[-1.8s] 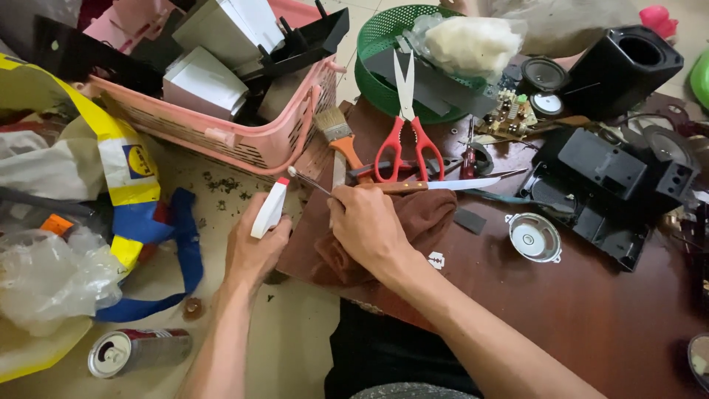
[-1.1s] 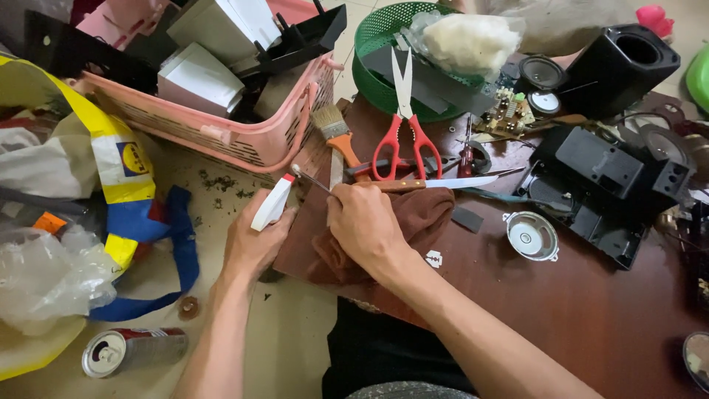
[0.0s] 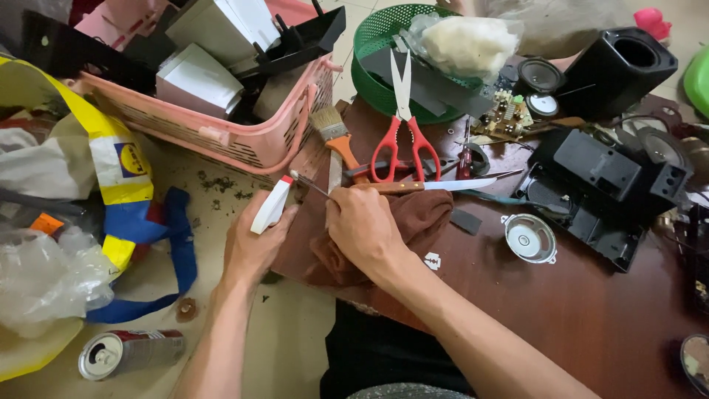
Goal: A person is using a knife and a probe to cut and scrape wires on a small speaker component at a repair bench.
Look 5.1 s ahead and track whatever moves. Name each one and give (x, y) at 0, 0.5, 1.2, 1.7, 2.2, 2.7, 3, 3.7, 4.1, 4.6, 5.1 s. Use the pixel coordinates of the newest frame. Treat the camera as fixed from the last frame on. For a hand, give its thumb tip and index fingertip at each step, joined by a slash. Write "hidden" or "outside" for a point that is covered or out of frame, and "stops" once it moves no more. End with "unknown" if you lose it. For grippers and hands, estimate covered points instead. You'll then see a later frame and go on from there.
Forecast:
metal tweezers with cotton wad: (321, 192) (374, 173) (502, 234) (479, 245) (479, 228) (528, 274) (537, 274) (501, 239) (500, 232) (495, 233) (519, 242)
small round silver speaker: (530, 238) (530, 238) (530, 238) (534, 241) (530, 235) (534, 238) (534, 238) (563, 243) (548, 250) (549, 251) (540, 244)
left hand: (295, 208)/(281, 214) (238, 267)/(229, 220) (493, 261)/(515, 237) (495, 232)/(493, 239) (501, 224)/(493, 227) (550, 256)/(555, 267) (558, 255)/(556, 267) (523, 241)/(514, 242) (523, 238)/(514, 237) (520, 238)/(508, 235) (541, 240)/(534, 243)
right hand: (331, 198)/(334, 208) (382, 197)/(363, 192) (515, 262)/(508, 261) (518, 255)/(540, 229) (512, 255)/(554, 221) (525, 259)/(553, 220) (526, 257)/(552, 220) (552, 253)/(572, 210) (532, 253)/(539, 237) (540, 250)/(546, 243) (532, 259)/(564, 217)

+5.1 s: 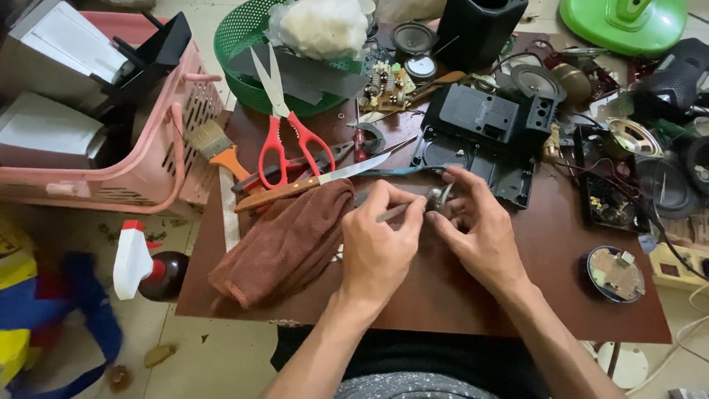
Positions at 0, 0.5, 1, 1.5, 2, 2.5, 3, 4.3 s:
metal tweezers with cotton wad: (402, 209) (414, 220) (405, 218) (415, 221) (441, 247) (443, 232) (406, 201) (438, 223)
small round silver speaker: (439, 201) (435, 198) (435, 199) (434, 197) (444, 193) (450, 191) (449, 195) (453, 200)
left hand: (421, 202)/(415, 207) (430, 207)/(425, 211) (421, 210)/(416, 215) (428, 209)/(423, 214) (447, 231)/(445, 229) (459, 210)/(455, 213) (432, 192)/(427, 198) (454, 208)/(449, 212)

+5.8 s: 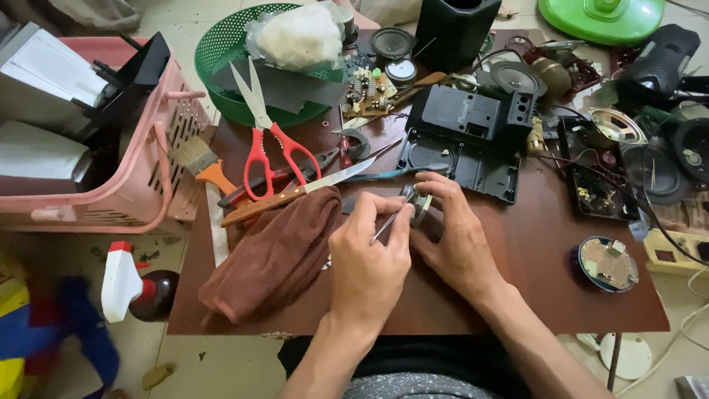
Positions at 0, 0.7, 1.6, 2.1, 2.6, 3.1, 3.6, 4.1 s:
metal tweezers with cotton wad: (388, 223) (390, 219) (361, 218) (360, 217) (363, 217) (362, 222) (373, 219) (363, 217)
left hand: (411, 205)/(403, 212) (404, 207)/(399, 208) (386, 208)/(378, 210) (385, 209)/(383, 204) (386, 208)/(386, 206) (382, 210)/(383, 208) (391, 211)/(390, 208) (381, 205)/(379, 210)
right hand: (407, 228)/(417, 184) (410, 237)/(406, 185) (393, 237)/(415, 186) (399, 236)/(419, 186) stops

